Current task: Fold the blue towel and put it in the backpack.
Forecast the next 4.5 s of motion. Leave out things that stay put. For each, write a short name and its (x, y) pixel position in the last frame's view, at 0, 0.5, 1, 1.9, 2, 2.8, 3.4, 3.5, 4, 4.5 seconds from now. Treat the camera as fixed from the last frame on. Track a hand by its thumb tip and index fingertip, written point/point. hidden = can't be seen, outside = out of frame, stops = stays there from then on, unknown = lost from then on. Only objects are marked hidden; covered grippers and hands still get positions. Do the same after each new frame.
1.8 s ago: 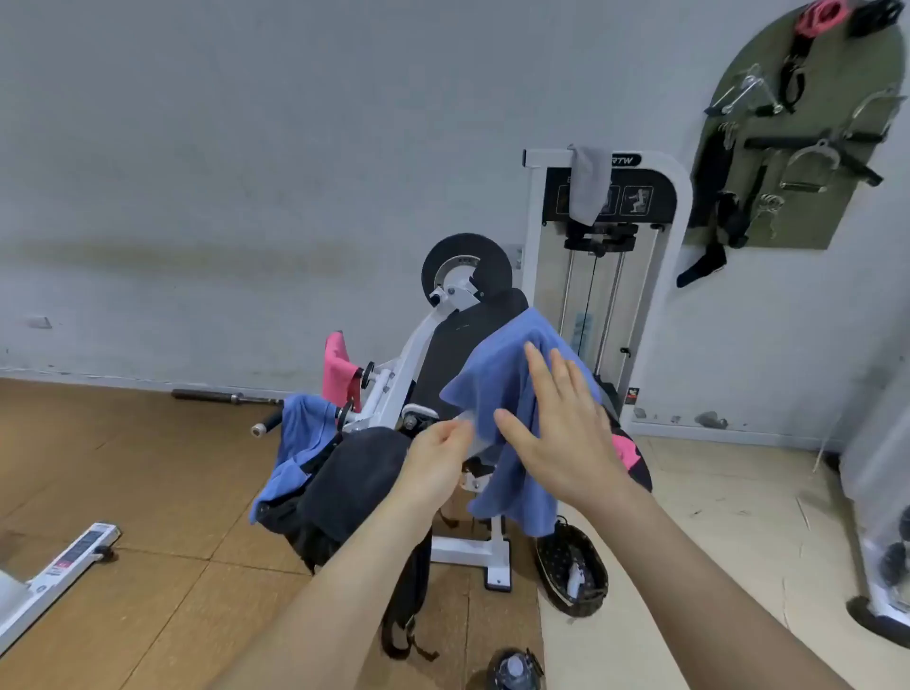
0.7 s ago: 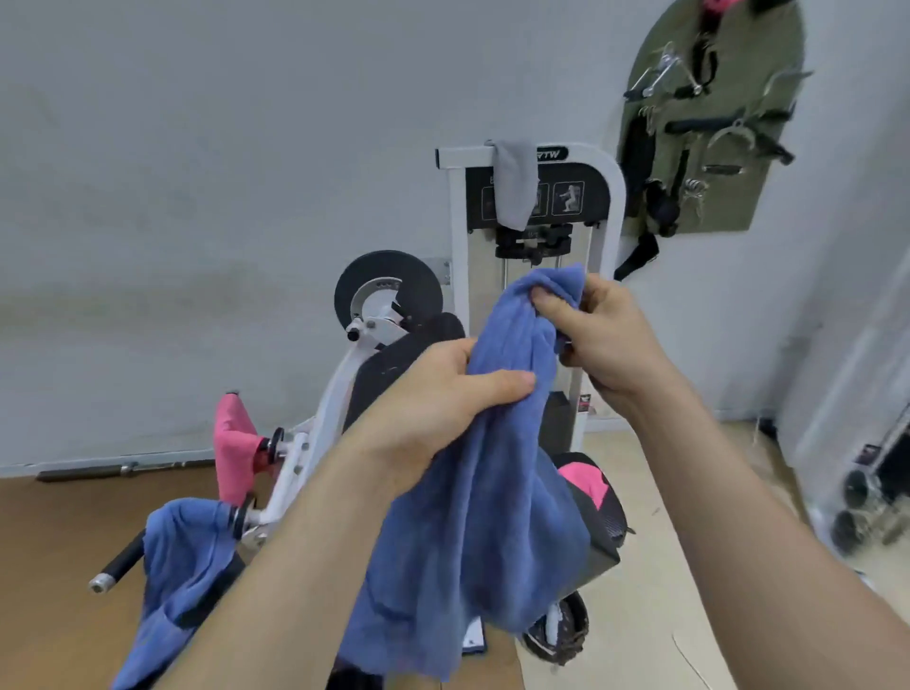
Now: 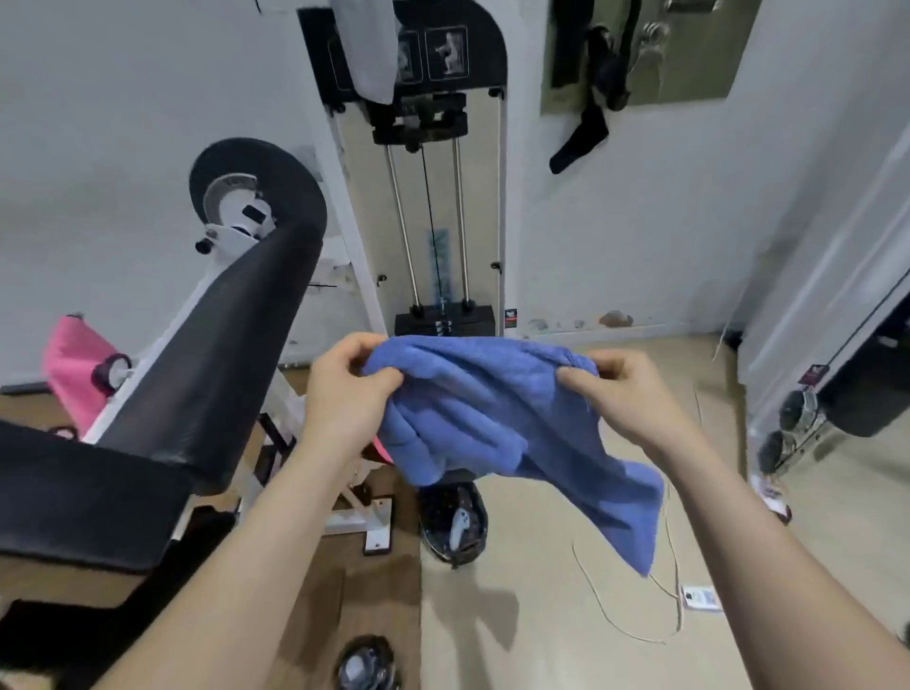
blue towel: (512, 420) (511, 371) (385, 222) (171, 179) (183, 234) (224, 310) (258, 272) (248, 282) (241, 286) (231, 323)
left hand: (395, 375)/(402, 358) (464, 307)/(463, 311) (373, 266)/(374, 262) (35, 267)/(42, 243) (104, 336)/(100, 314) (252, 409)/(245, 380) (301, 248)/(286, 243) (302, 249)/(287, 242) (320, 232)/(309, 223) (303, 223)/(294, 221)
right hand: (561, 377)/(573, 398) (451, 303)/(442, 309) (382, 172)/(388, 158) (216, 126)/(217, 122) (244, 188)/(238, 185) (302, 243)/(291, 245) (319, 215)/(290, 203) (312, 218)/(288, 216) (299, 205)/(303, 207) (223, 262)/(223, 278)

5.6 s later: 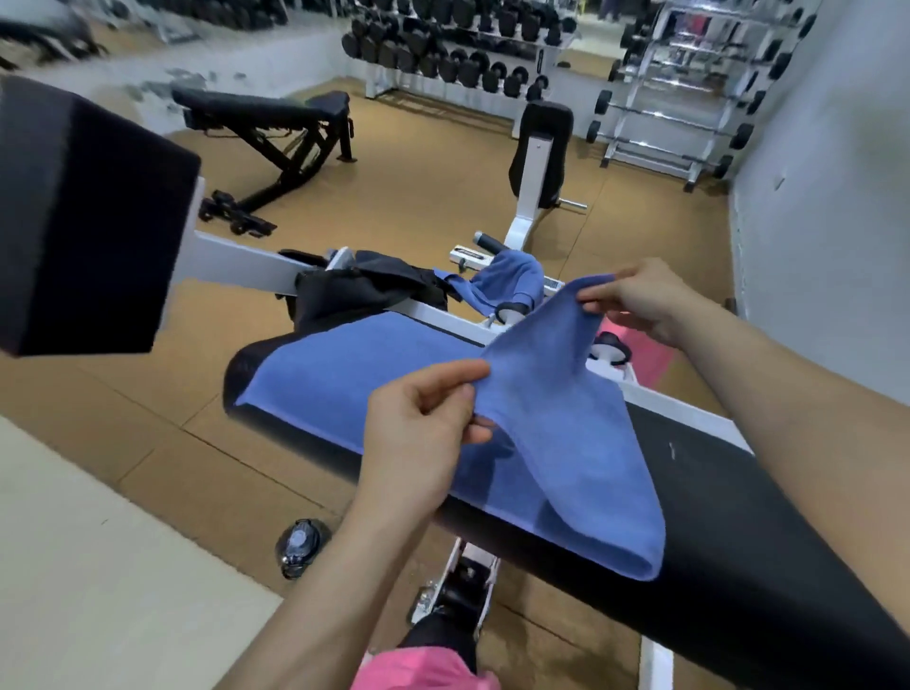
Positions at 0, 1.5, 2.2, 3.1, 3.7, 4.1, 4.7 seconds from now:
blue towel: (505, 420) (430, 410) (439, 398) (507, 226) (492, 411) stops
left hand: (465, 384)/(488, 367) (275, 369)/(265, 376) (276, 360)/(259, 359) (373, 218)/(378, 208) (289, 386)/(301, 380) (343, 415)/(370, 392) (547, 533)/(538, 523)
right hand: (586, 301)/(586, 297) (365, 314)/(328, 317) (368, 326)/(360, 322) (619, 247)/(614, 232) (578, 523)/(569, 507) (605, 518)/(586, 514) (605, 514)/(592, 507)

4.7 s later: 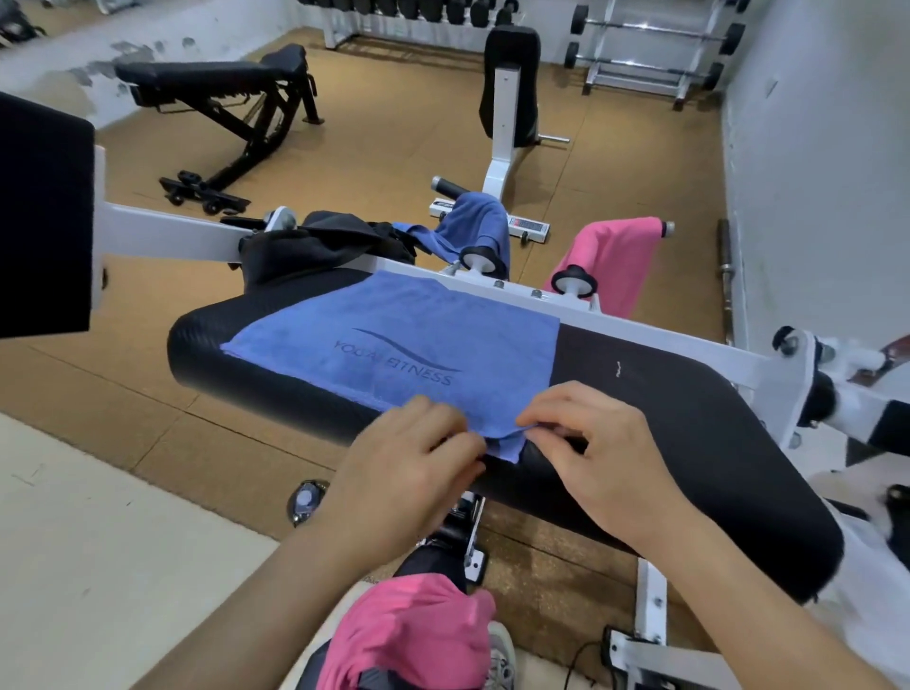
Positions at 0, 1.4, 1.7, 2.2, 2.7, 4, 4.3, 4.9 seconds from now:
blue towel: (419, 349) (416, 362) (412, 357) (421, 349) (406, 374) (410, 372) stops
left hand: (472, 452)/(466, 445) (260, 322)/(252, 363) (250, 345)/(237, 350) (293, 375)/(323, 355) (254, 412)/(306, 401) (306, 311)/(316, 320) (300, 307)/(311, 319) (304, 315)/(307, 317)
right hand: (531, 430)/(517, 425) (505, 463)/(502, 448) (502, 448)/(511, 459) (524, 434)/(511, 418) (536, 443)/(506, 436) (521, 323)/(512, 328) (513, 323)/(507, 331) (517, 335)/(501, 326)

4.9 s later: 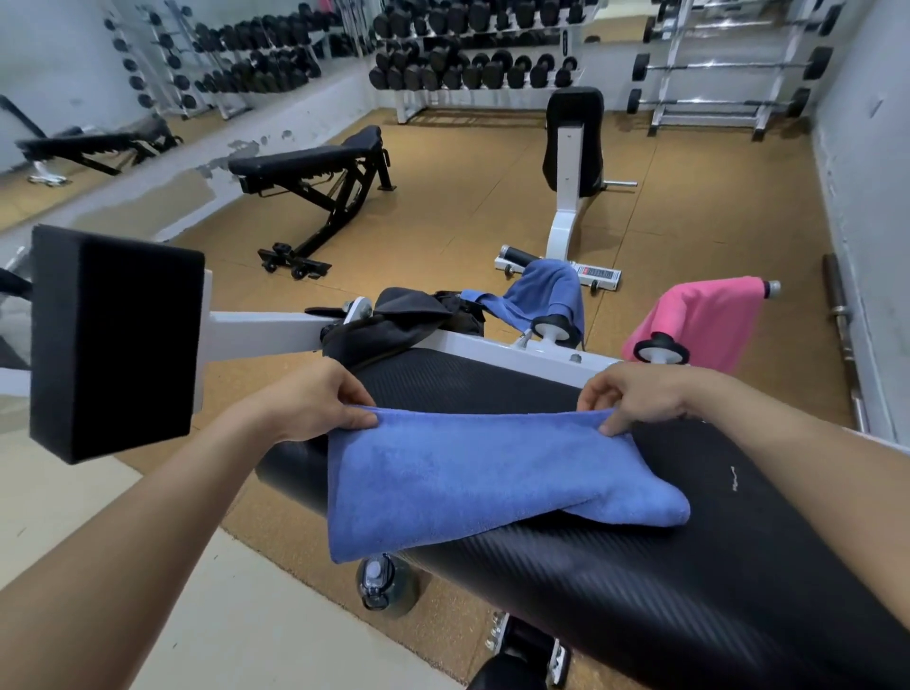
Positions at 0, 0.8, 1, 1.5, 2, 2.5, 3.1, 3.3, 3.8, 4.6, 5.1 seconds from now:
blue towel: (486, 472) (464, 457) (468, 456) (474, 454) (470, 460) (444, 460) (388, 466) (389, 461) (517, 434) (495, 456) (518, 474)
left hand: (378, 416)/(381, 418) (333, 519)/(355, 492) (394, 523)/(400, 493) (428, 503)/(440, 499) (417, 444)/(425, 456) (341, 439)/(340, 458) (271, 464)/(268, 433) (288, 402)/(264, 350) (480, 492)/(492, 405) (518, 576)/(523, 512) (489, 510)/(491, 474)
right hand: (604, 432)/(585, 420) (624, 507)/(630, 500) (607, 499)/(593, 480) (695, 515)/(666, 498) (472, 385)/(502, 402) (421, 408)/(428, 389) (394, 482)/(402, 421) (423, 409)/(420, 396) (519, 401)/(504, 399) (551, 449)/(526, 415) (503, 503)/(500, 392)

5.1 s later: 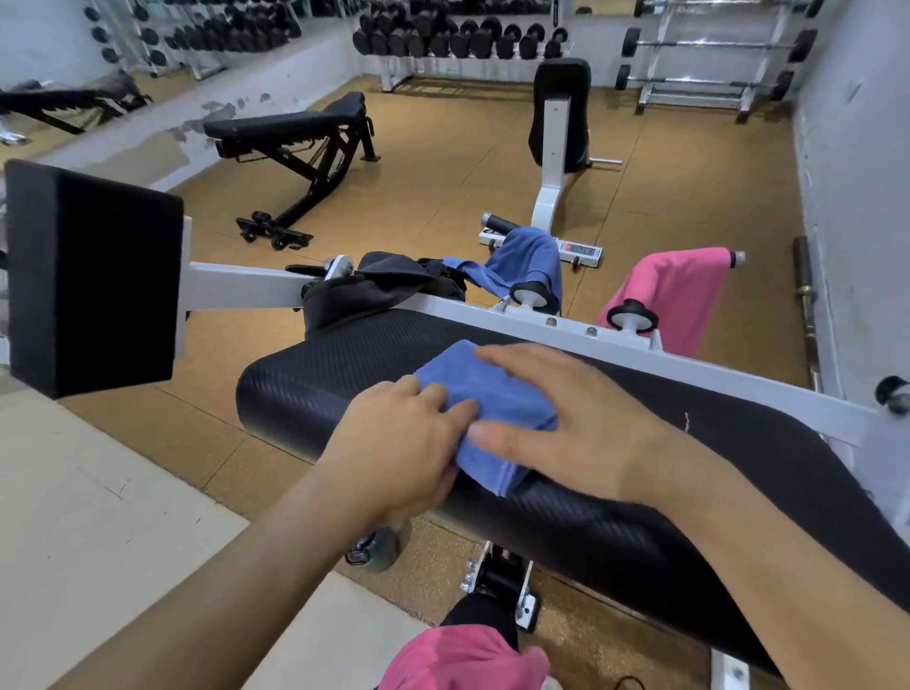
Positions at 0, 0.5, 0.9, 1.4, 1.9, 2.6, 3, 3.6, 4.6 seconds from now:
blue towel: (486, 405) (461, 445) (468, 389) (466, 393) (463, 381) (119, 662) outside outside (45, 167)
left hand: (460, 440)/(463, 412) (399, 507)/(429, 445) (419, 373)/(403, 382) (429, 372)/(437, 354) (401, 390)/(417, 368) outside outside outside (25, 165)/(45, 141)
right hand: (470, 423)/(471, 329) (522, 503)/(493, 452) (519, 382)/(523, 357) (502, 367)/(502, 370) (514, 393)/(509, 376) outside/(137, 639) outside outside (48, 169)/(65, 160)

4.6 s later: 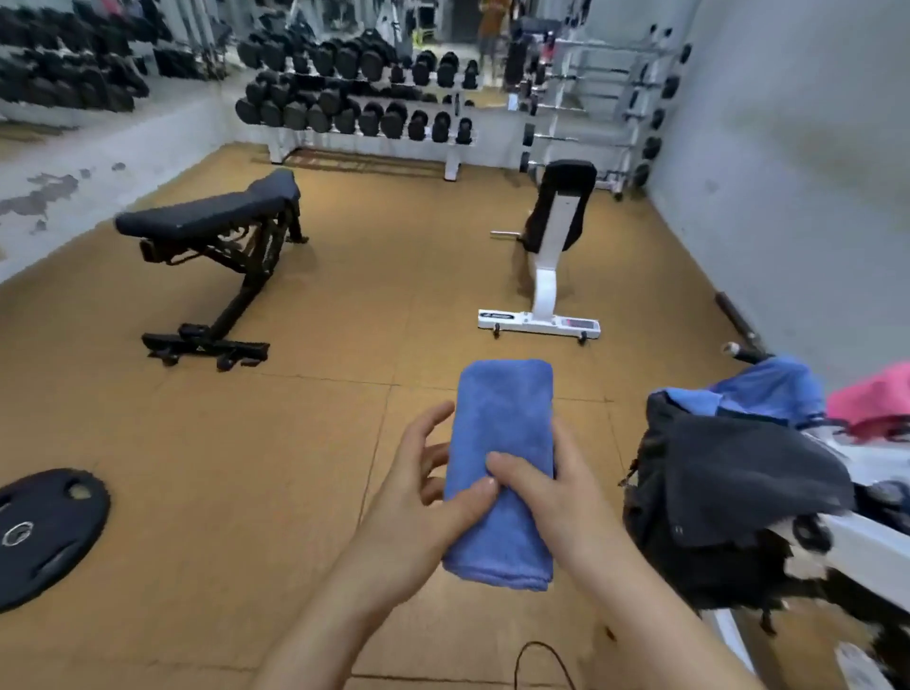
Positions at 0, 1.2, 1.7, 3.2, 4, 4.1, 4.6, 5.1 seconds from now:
blue towel: (502, 462) (769, 380) (750, 382) outside outside outside outside (877, 378)
dark gray canvas backpack: (725, 498) (725, 498) (689, 504) (808, 367) (798, 404) (798, 405) (801, 421) (807, 359)
blue towel: (761, 391) (752, 389) (789, 370) (789, 370) (789, 370) (789, 370) (789, 370) hidden
left hand: (500, 478)/(464, 401) (680, 399)/(690, 392) (684, 393)/(672, 396) outside outside outside (797, 368)/(796, 372) (871, 341)/(876, 352)
right hand: (482, 458)/(499, 429) (782, 392)/(817, 367) (765, 395)/(801, 378) outside outside outside outside (887, 377)/outside

